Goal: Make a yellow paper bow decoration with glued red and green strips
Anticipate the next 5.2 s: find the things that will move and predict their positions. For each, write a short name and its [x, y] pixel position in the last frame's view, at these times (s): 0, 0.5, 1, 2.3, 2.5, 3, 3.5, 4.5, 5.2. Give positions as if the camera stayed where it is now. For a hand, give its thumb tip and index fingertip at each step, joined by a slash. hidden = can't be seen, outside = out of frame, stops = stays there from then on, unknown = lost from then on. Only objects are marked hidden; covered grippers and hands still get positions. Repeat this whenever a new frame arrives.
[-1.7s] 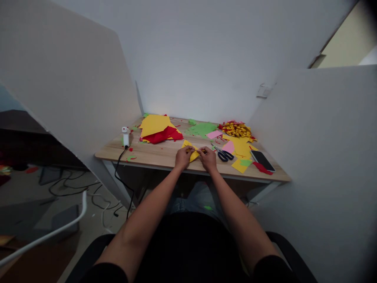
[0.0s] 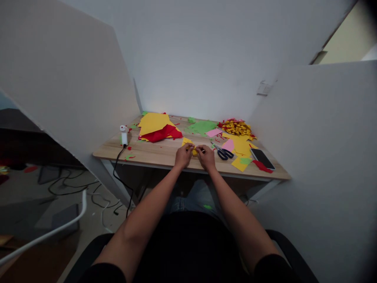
folded yellow paper bow: [192, 147] [192, 147] [192, 147] [193, 149] [194, 148] [192, 145] [191, 145] [193, 141] [189, 137]
left hand: [193, 147]/[194, 146] [188, 144]/[186, 138] [193, 149]/[190, 147] [192, 150]/[190, 144] [191, 149]/[189, 144] [192, 150]/[192, 147] [189, 147]/[185, 138] [195, 136]/[193, 135] [191, 131]/[191, 129]
right hand: [197, 148]/[196, 150] [199, 147]/[198, 148] [196, 149]/[195, 150] [195, 149]/[195, 150] [201, 147]/[199, 146] [196, 149]/[196, 148] [199, 150]/[198, 142] [198, 137]/[198, 136] [191, 134]/[191, 136]

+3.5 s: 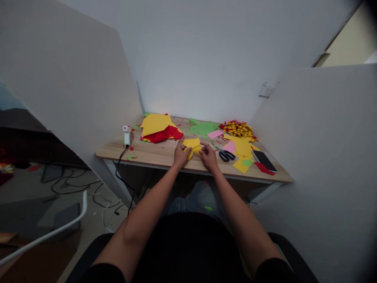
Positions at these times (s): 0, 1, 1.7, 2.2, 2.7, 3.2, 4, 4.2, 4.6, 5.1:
folded yellow paper bow: [193, 146] [195, 142] [191, 138] [190, 138] [190, 135] [193, 135] stops
left hand: [191, 148]/[187, 139] [197, 137]/[195, 136] [193, 132]/[193, 130] [192, 132]/[193, 130] [192, 131]/[190, 130] [191, 131]/[190, 131] [194, 133]/[192, 132] stops
right hand: [200, 151]/[200, 144] [200, 138]/[200, 137] [193, 135]/[193, 137] [194, 136]/[194, 138] [193, 135]/[194, 133] [196, 133]/[197, 136] stops

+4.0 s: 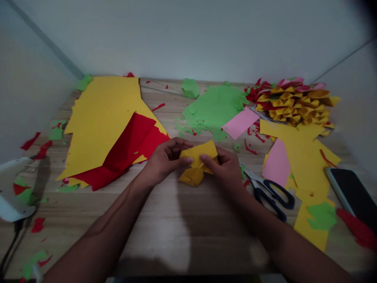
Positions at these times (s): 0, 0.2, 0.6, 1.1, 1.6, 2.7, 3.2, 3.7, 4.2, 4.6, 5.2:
folded yellow paper bow: [197, 161] [196, 162] [194, 166] [195, 165] [194, 167] [196, 166] [197, 161] [195, 171] [196, 163] [198, 156] [194, 153]
left hand: [194, 159]/[189, 148] [196, 160]/[191, 149] [196, 163]/[196, 156] [196, 159]/[192, 158] [198, 158]/[195, 158] [195, 161]/[187, 156] [195, 157]/[187, 151] [196, 161]/[193, 157] [198, 159]/[188, 157] [200, 160]/[195, 155] [191, 162]/[192, 160]
right hand: [200, 156]/[200, 159] [199, 157]/[199, 157] [196, 160]/[195, 162] [197, 159]/[197, 162] [190, 168]/[192, 169] [197, 162]/[205, 151] [203, 154]/[204, 154] [197, 161]/[200, 162] [199, 159]/[202, 158] [200, 158]/[200, 159] [199, 160]/[199, 164]

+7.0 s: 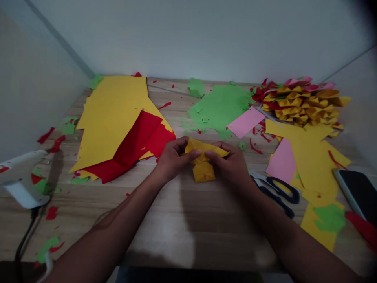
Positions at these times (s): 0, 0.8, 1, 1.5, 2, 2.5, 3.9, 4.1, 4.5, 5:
folded yellow paper bow: [203, 157] [199, 156] [199, 153] [195, 155] [199, 151] [199, 149] [209, 144] [207, 145] [205, 143] [197, 150]
left hand: [203, 154]/[198, 149] [202, 152]/[197, 146] [200, 150]/[193, 142] [203, 153]/[196, 143] [201, 151]/[196, 138] [201, 150]/[193, 136] [202, 150]/[194, 136] [206, 155]/[199, 144] [199, 146]/[192, 137] [194, 141]/[190, 137]
right hand: [205, 153]/[207, 155] [205, 151]/[209, 154] [205, 151]/[205, 153] [202, 152]/[204, 155] [208, 148]/[211, 152] [205, 154]/[207, 156] [209, 150]/[210, 150] [206, 152]/[208, 154] [207, 151]/[212, 160] [200, 159]/[198, 159]

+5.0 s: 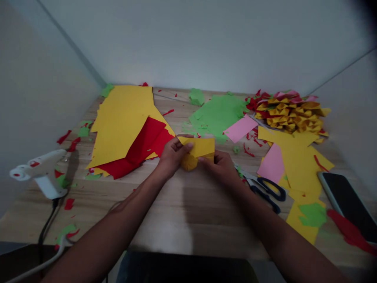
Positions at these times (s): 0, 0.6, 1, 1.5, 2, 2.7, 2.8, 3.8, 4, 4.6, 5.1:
folded yellow paper bow: [196, 151] [200, 157] [196, 155] [193, 158] [194, 152] [194, 146] [197, 145] [210, 143] [209, 145] [202, 146] [198, 139]
left hand: [194, 144]/[191, 140] [191, 143]/[185, 147] [189, 139]/[186, 141] [185, 117]/[181, 120] [174, 126]/[176, 138] [191, 141]/[187, 129] [186, 134]/[184, 126] [199, 142]/[193, 162] [202, 144]/[204, 160] [206, 151]/[203, 152] [200, 145]/[197, 143]
right hand: [199, 159]/[197, 159] [198, 164]/[206, 169] [197, 162]/[202, 167] [196, 170]/[197, 171] [195, 167]/[193, 160] [195, 165]/[196, 174] [198, 160]/[196, 169] [208, 148]/[207, 160] [201, 157]/[206, 171] [195, 161]/[201, 172] [196, 160]/[198, 152]

